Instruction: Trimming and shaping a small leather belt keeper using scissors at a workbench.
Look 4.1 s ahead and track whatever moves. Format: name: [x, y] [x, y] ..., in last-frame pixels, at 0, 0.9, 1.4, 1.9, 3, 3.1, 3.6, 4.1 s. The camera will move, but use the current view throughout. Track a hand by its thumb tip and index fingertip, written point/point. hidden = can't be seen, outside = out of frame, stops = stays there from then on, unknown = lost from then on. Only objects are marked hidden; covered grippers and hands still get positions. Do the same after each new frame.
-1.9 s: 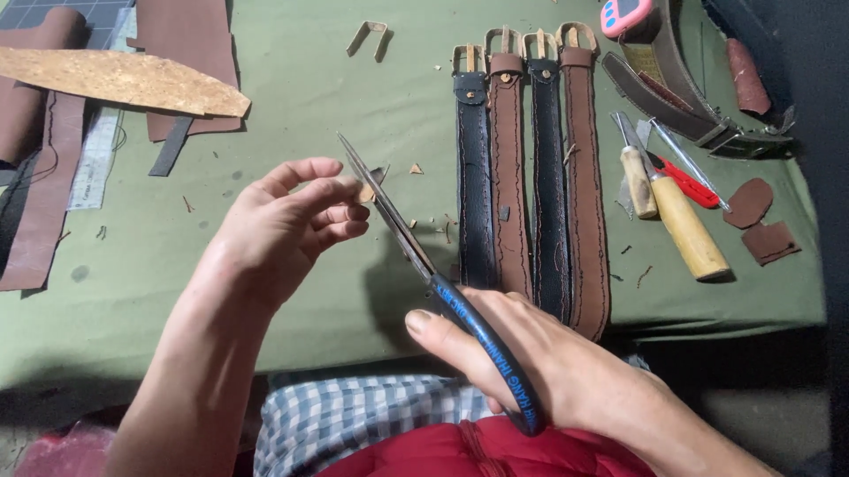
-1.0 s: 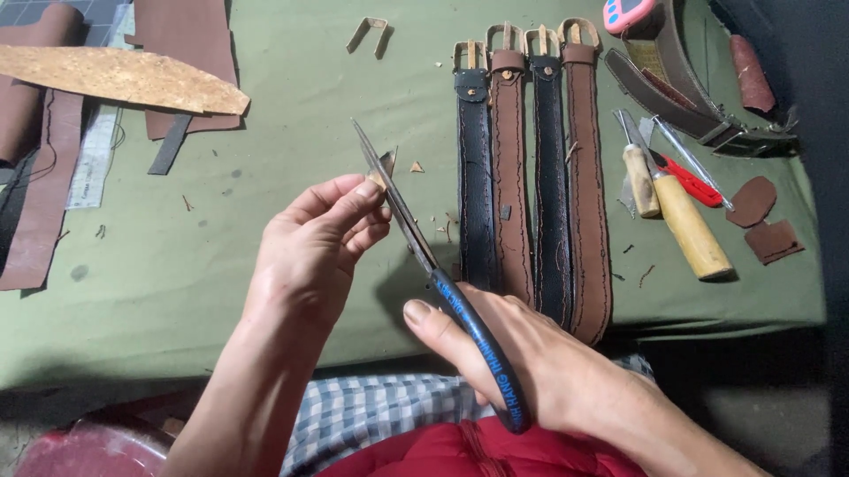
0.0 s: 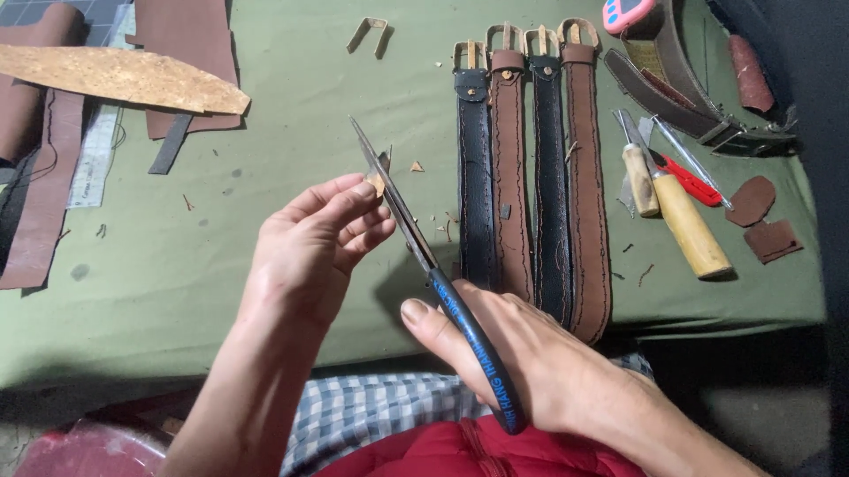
right hand: [406, 305]/[454, 346] [417, 316]/[455, 357] [417, 317]/[463, 361] [406, 316]/[460, 357] [403, 312]/[451, 351] [404, 314]/[449, 352] [406, 320]/[453, 357] [404, 318]/[460, 357]

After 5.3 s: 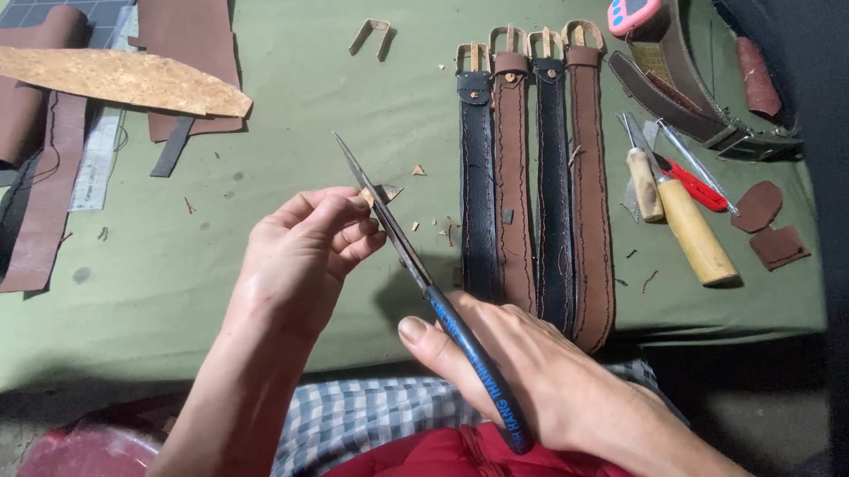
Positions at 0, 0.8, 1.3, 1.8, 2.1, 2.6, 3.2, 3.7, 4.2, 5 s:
large scissors with black and blue handles: [431, 290] [429, 296] [430, 287] [431, 300] [434, 298] [434, 293] [436, 296] [453, 269] [431, 289] [460, 264]
small round tan leather piece: [366, 196] [350, 193] [357, 179] [357, 193] [361, 193] [364, 199] [365, 201] [354, 194] [335, 171] [366, 193]
left hand: [362, 194]/[351, 197] [339, 193]/[340, 193] [355, 188]/[349, 181] [354, 190]/[340, 190] [348, 184]/[344, 193] [360, 203]/[351, 199] [355, 200]/[355, 200] [348, 199]/[344, 195] [326, 185]/[335, 174] [374, 223]/[372, 208]
right hand: [404, 325]/[444, 360] [399, 336]/[464, 371] [399, 328]/[453, 367] [400, 337]/[461, 383] [403, 335]/[468, 398] [408, 330]/[456, 370] [407, 334]/[460, 369] [422, 306]/[467, 347] [400, 326]/[455, 363] [428, 292]/[491, 389]

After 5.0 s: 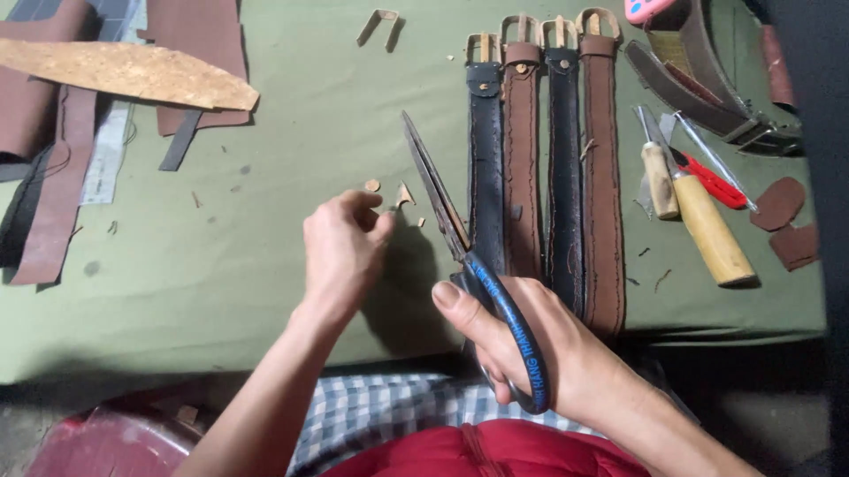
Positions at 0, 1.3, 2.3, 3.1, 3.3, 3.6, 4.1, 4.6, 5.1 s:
large scissors with black and blue handles: [468, 260] [515, 252] [501, 273] [481, 258] [479, 264] [456, 274] [462, 263] [451, 260] [447, 263]
small round tan leather piece: [373, 186] [373, 186] [373, 186] [373, 186] [371, 184] [368, 182] [386, 149] [369, 148] [378, 158]
left hand: [382, 217]/[380, 201] [407, 254]/[426, 221] [436, 307]/[444, 262] [362, 242]/[373, 239] [370, 193]/[368, 181] [364, 187]/[364, 186] [382, 155]/[382, 151] [368, 162]/[363, 156] [375, 168]/[369, 165]
right hand: [436, 288]/[499, 387] [477, 276]/[491, 350] [464, 302]/[511, 407] [447, 289]/[498, 376] [442, 298]/[500, 392] [425, 312]/[481, 367] [452, 275]/[456, 342] [442, 273]/[443, 341] [441, 280]/[443, 337]

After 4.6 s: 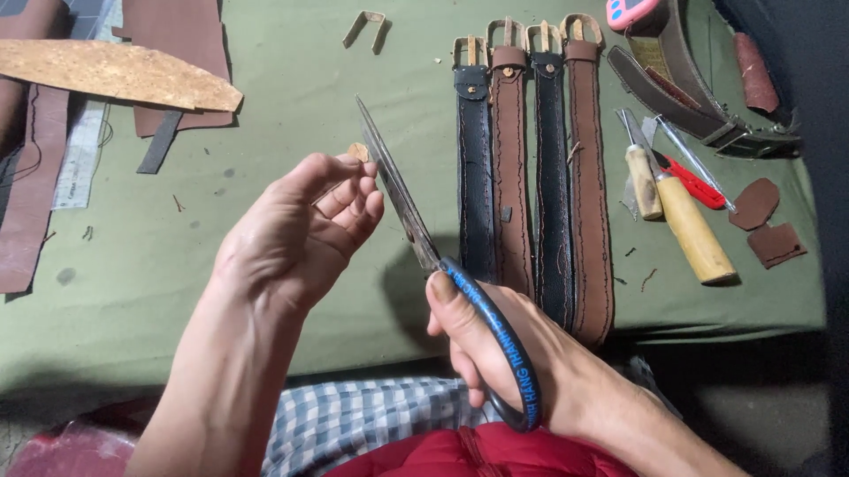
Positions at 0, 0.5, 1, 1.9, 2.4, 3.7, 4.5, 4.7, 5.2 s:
large scissors with black and blue handles: [442, 265] [438, 268] [439, 268] [442, 270] [443, 271] [458, 271] [445, 287] [443, 290] [443, 294]
small round tan leather piece: [358, 152] [367, 162] [372, 165] [375, 174] [375, 175] [358, 162] [371, 181] [373, 190] [375, 197]
left hand: [356, 166]/[351, 160] [364, 172]/[357, 169] [365, 176]/[358, 177] [371, 180]/[378, 177] [367, 178]/[381, 183] [353, 172]/[349, 169] [356, 179]/[357, 181] [363, 184]/[366, 190] [366, 185]/[369, 200]
right hand: [434, 278]/[435, 346] [433, 286]/[435, 342] [429, 286]/[460, 344] [432, 287]/[463, 349] [432, 292]/[459, 351] [428, 318]/[481, 382] [419, 327]/[457, 364] [416, 331]/[461, 366] [418, 335]/[469, 367]

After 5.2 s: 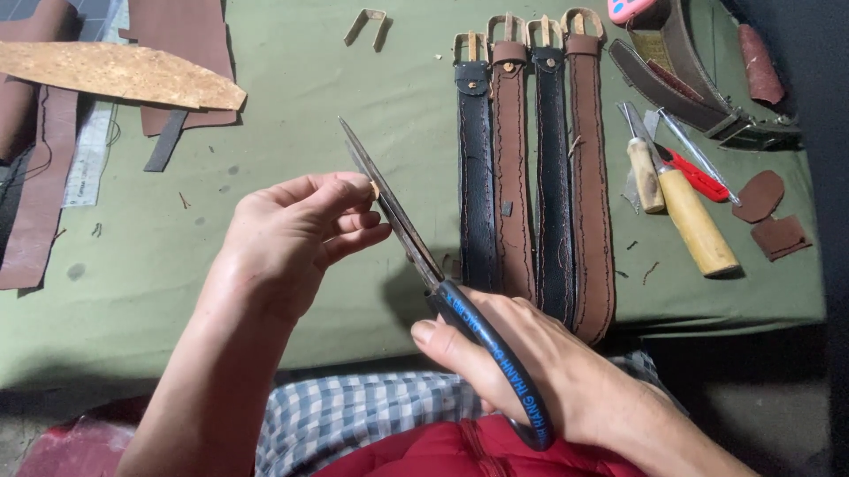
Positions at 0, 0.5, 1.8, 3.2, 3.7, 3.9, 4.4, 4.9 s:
left hand: [366, 178]/[369, 193] [346, 195]/[364, 182] [363, 192]/[363, 198] [353, 194]/[367, 195] [356, 196]/[371, 196] [357, 193]/[370, 197] [361, 192]/[363, 190] [377, 193]/[368, 182]

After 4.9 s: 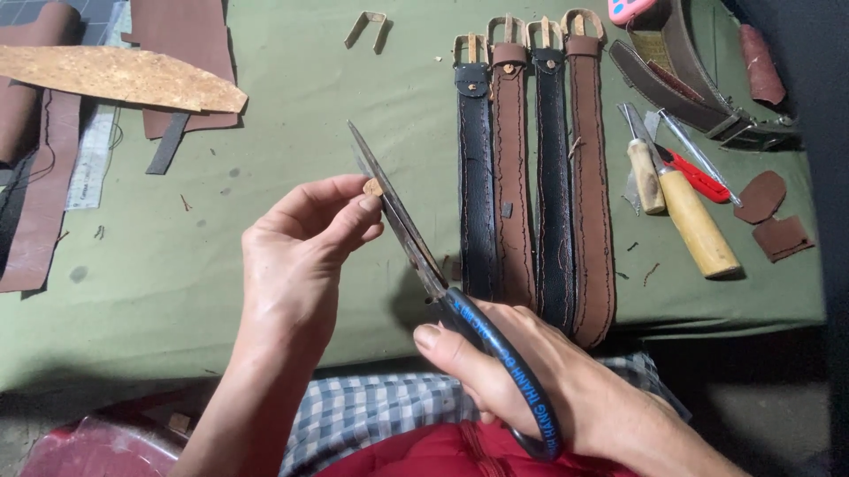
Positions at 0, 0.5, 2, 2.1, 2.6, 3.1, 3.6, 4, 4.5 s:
small round tan leather piece: [373, 188] [371, 190] [370, 202] [370, 202] [370, 205] [365, 186] [373, 194] stops
left hand: [377, 197]/[368, 186] [369, 198]/[367, 186] [361, 200]/[363, 203] [358, 198]/[364, 203] [354, 194]/[359, 210] [352, 189]/[360, 183] [360, 191]/[362, 200] [368, 195]/[364, 203] [370, 197]/[365, 204]
right hand: [422, 331]/[473, 371] [422, 328]/[470, 361] [431, 342]/[484, 376] [431, 342]/[482, 378] [433, 330]/[480, 379] [427, 324]/[478, 360] [420, 334]/[453, 362] [420, 335]/[449, 358] [419, 332]/[448, 357]

